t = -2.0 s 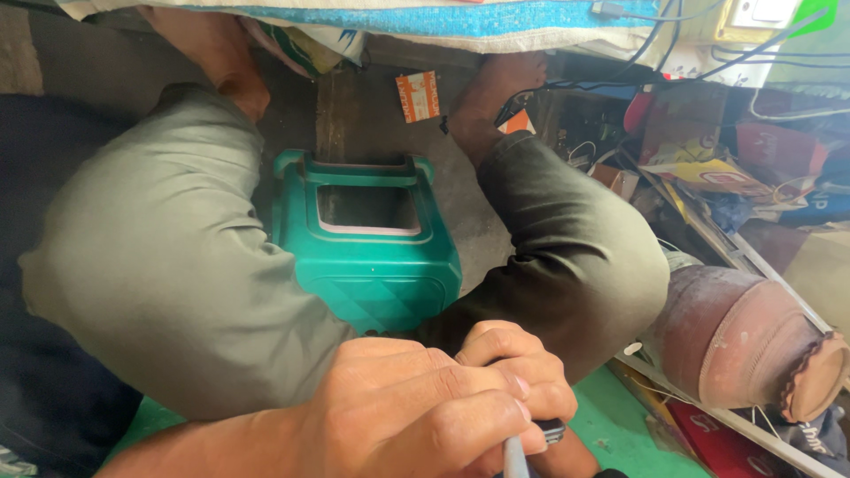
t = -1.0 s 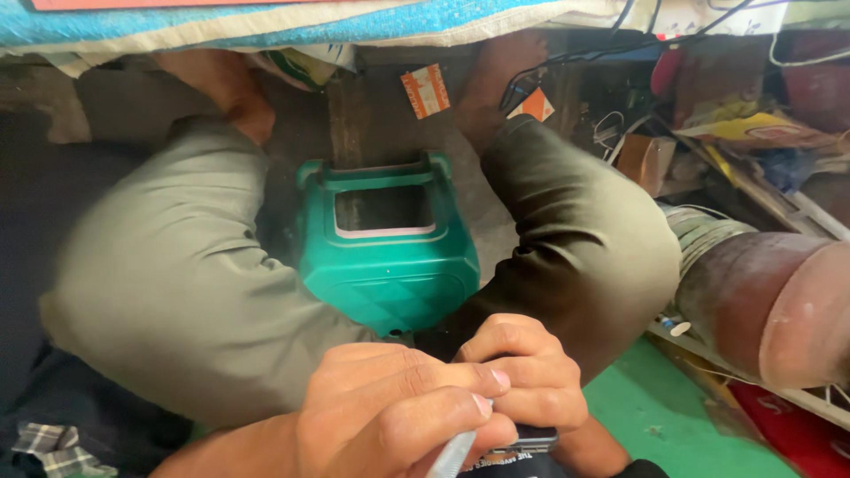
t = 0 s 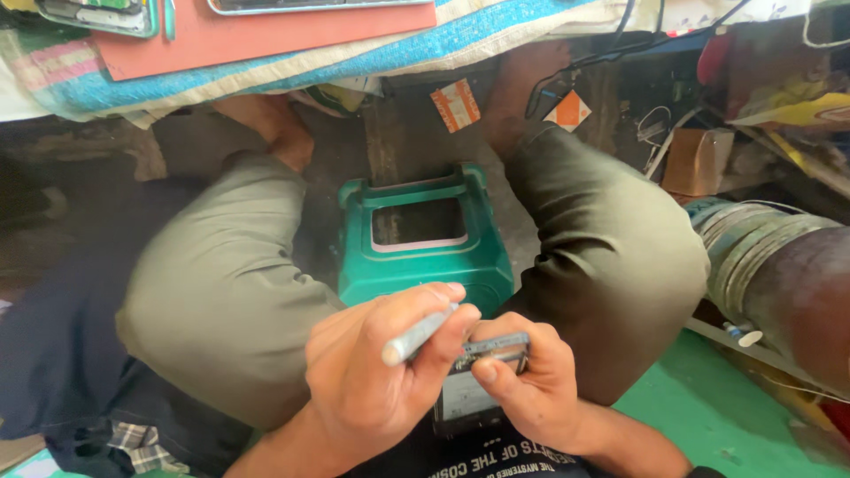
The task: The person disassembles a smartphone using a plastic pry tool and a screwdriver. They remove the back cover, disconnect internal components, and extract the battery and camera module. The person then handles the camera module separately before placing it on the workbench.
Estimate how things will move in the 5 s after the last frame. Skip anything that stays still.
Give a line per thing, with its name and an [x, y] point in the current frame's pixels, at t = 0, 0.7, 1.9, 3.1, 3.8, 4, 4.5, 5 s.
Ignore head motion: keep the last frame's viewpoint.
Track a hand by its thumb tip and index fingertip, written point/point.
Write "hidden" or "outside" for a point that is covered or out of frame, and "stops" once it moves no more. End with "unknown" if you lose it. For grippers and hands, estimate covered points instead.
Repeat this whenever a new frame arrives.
opened black smartphone with white battery: [478, 385] [478, 393] [481, 380] [484, 412] [487, 403] [487, 403] [493, 393] [517, 406]
silver pen-shaped blade tool: [420, 333] [434, 266] [462, 228] [355, 401] [394, 409] [408, 377] outside outside
left hand: [470, 309]/[434, 295] [463, 280]/[437, 271] [487, 268]/[460, 243] [405, 357]/[388, 341] [435, 361]/[440, 343] [426, 352]/[455, 330] outside [498, 16]/outside
right hand: [480, 367]/[474, 353] [483, 358]/[453, 332] [481, 347]/[453, 318] [499, 355]/[469, 313] [502, 353]/[477, 319] [503, 352]/[479, 321] [511, 349]/[486, 318] [552, 353]/[525, 309]

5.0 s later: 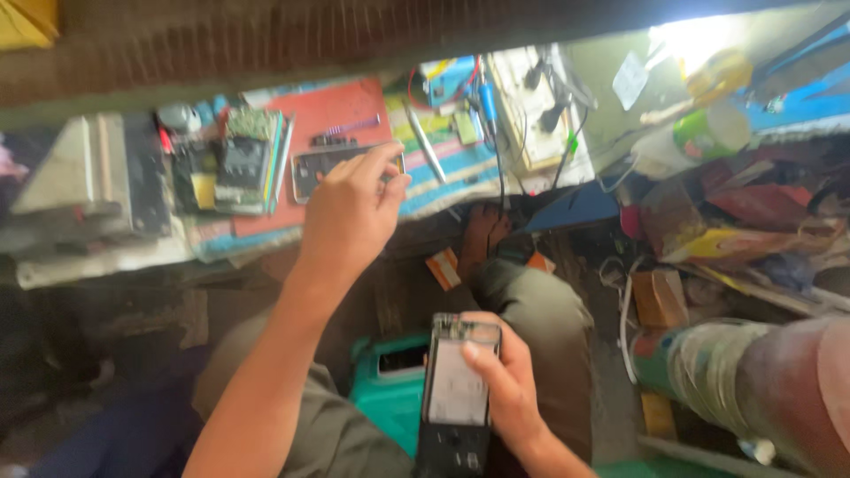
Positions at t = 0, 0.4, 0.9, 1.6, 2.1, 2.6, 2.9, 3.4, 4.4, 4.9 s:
opened black smartphone with white battery: [458, 394] [456, 363] [459, 354] [458, 345] [457, 342] [450, 344] [449, 350] [455, 362] [452, 353] [446, 354]
left hand: [404, 180]/[398, 150] [420, 313]/[413, 289] [436, 311]/[431, 295] [442, 313]/[438, 295] [443, 312]/[438, 296] [438, 312]/[432, 301] [436, 314]/[428, 305] [438, 326]/[435, 306] [443, 319]/[444, 300] [440, 318]/[435, 306]
right hand: [471, 347]/[455, 327] [471, 320]/[458, 295] [478, 333]/[472, 304] [466, 333]/[468, 304] [465, 333]/[469, 301] [460, 334]/[464, 303] [460, 335]/[460, 305] [478, 334]/[469, 307] [463, 333]/[460, 304] [458, 335]/[456, 306]

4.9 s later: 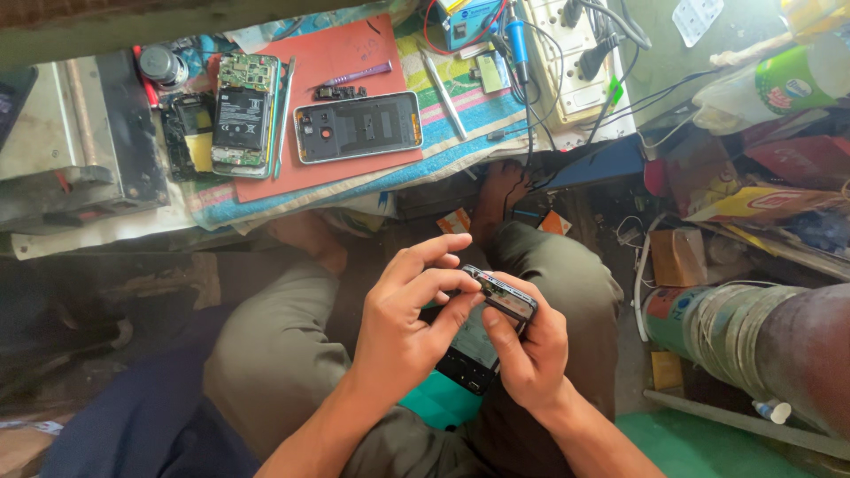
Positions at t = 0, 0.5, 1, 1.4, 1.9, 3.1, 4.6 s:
opened black smartphone with white battery: [478, 332] [477, 332] [481, 326] [479, 327] [477, 330] [494, 341] [501, 328]
left hand: [476, 297]/[471, 284] [477, 295]/[470, 284] [476, 298]/[475, 284] [474, 301]/[468, 285] [469, 298]/[459, 284] [446, 276]/[441, 236] [499, 273]/[484, 246]
right hand: [491, 312]/[489, 280] [492, 308]/[488, 276] [489, 311]/[495, 276] [487, 312]/[491, 277] [490, 310]/[490, 276] [520, 297]/[498, 277] [558, 268]/[494, 238]

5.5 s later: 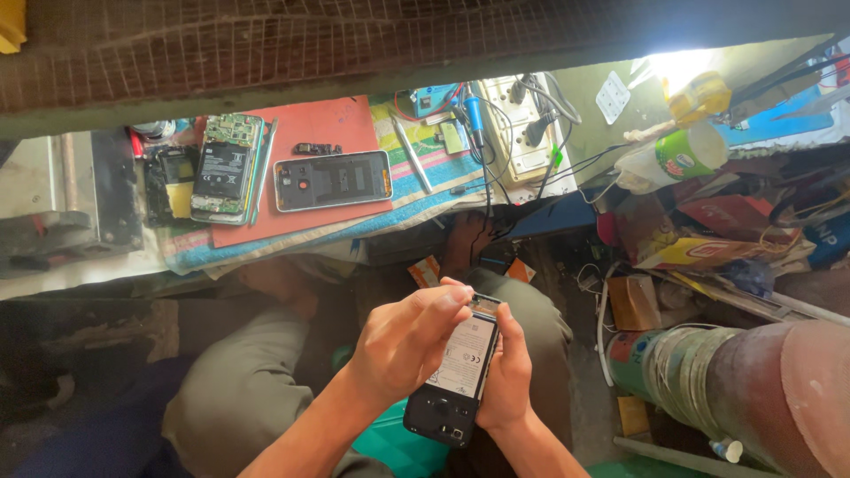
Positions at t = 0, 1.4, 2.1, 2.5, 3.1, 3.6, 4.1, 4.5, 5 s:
opened black smartphone with white battery: [457, 369] [458, 372] [457, 375] [453, 376] [454, 372] [453, 373] [468, 352] [471, 360] [458, 373]
left hand: [458, 309]/[458, 285] [473, 307]/[461, 261] [460, 331]/[466, 292] [473, 328]/[470, 286] [460, 308]/[455, 266] [463, 316]/[456, 281] [458, 308]/[453, 263] [434, 328]/[458, 290] [437, 332]/[450, 285]
right hand: [507, 306]/[447, 286] [517, 308]/[450, 299] [513, 303]/[451, 303] [508, 305]/[439, 310] [506, 308]/[441, 308] [504, 308]/[449, 311] [513, 294]/[465, 299] [513, 288]/[478, 288] [510, 307]/[453, 306]

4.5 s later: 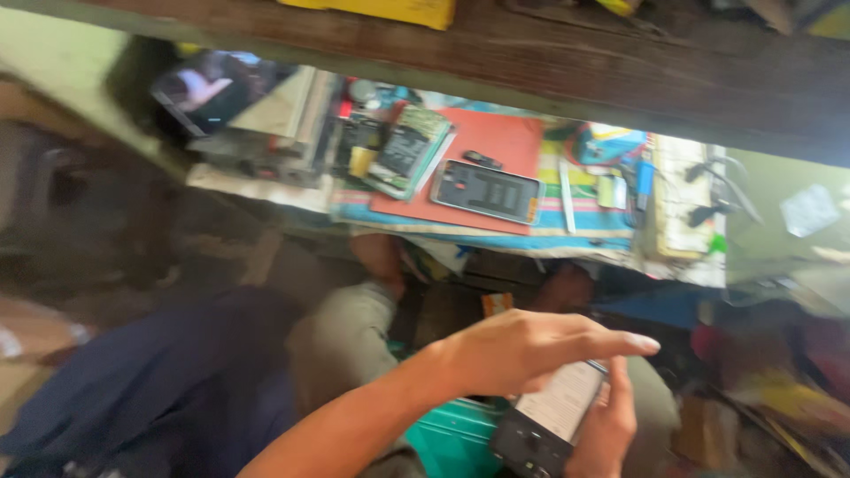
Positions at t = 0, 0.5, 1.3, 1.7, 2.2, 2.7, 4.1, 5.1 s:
opened black smartphone with white battery: [552, 414] [552, 420] [555, 419] [557, 418] [570, 374] [568, 345] [448, 233] [488, 254]
small purple screwdriver: hidden hidden hidden [541, 285] [538, 338] [537, 322] hidden [459, 233]
left hand: [566, 366]/[633, 340] [574, 371]/[627, 333] [594, 364]/[615, 336] [562, 308]/[570, 275] [554, 386]/[533, 377] [545, 357]/[544, 335] [442, 250]/[444, 240] [478, 279]/[476, 271]
right hand: [625, 363]/[583, 348] [628, 380]/[567, 354] [627, 381]/[547, 349] [632, 375]/[560, 330] [654, 358]/[578, 318] [626, 324]/[607, 304] [555, 164]/[548, 151] [542, 218]/[540, 200]

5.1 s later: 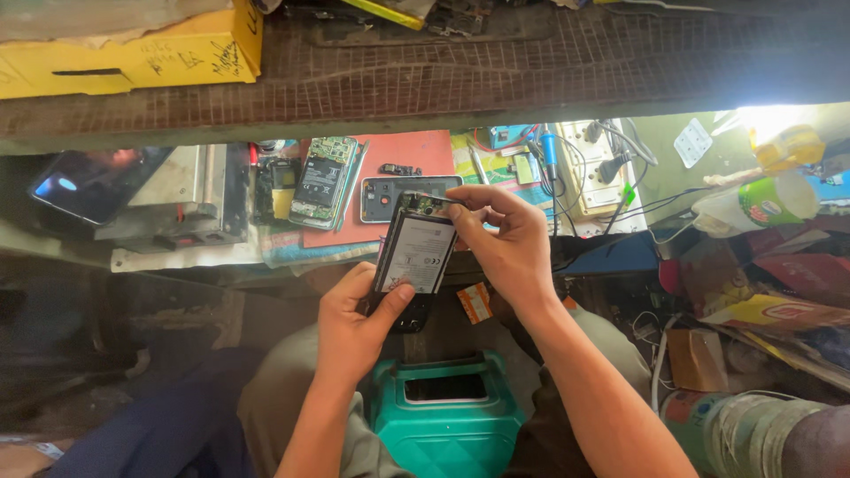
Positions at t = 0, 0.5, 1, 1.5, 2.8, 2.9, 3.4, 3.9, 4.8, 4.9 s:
opened black smartphone with white battery: [414, 260] [419, 261] [422, 262] [424, 267] [423, 272] stops
left hand: [410, 287]/[408, 280] [418, 290]/[409, 278] [422, 293]/[414, 282] [423, 293]/[421, 280] [423, 298]/[427, 277] stops
right hand: [454, 213]/[449, 196] [458, 213]/[455, 209] [456, 215]/[452, 208] [453, 214]/[449, 206] [448, 218]/[444, 213] stops

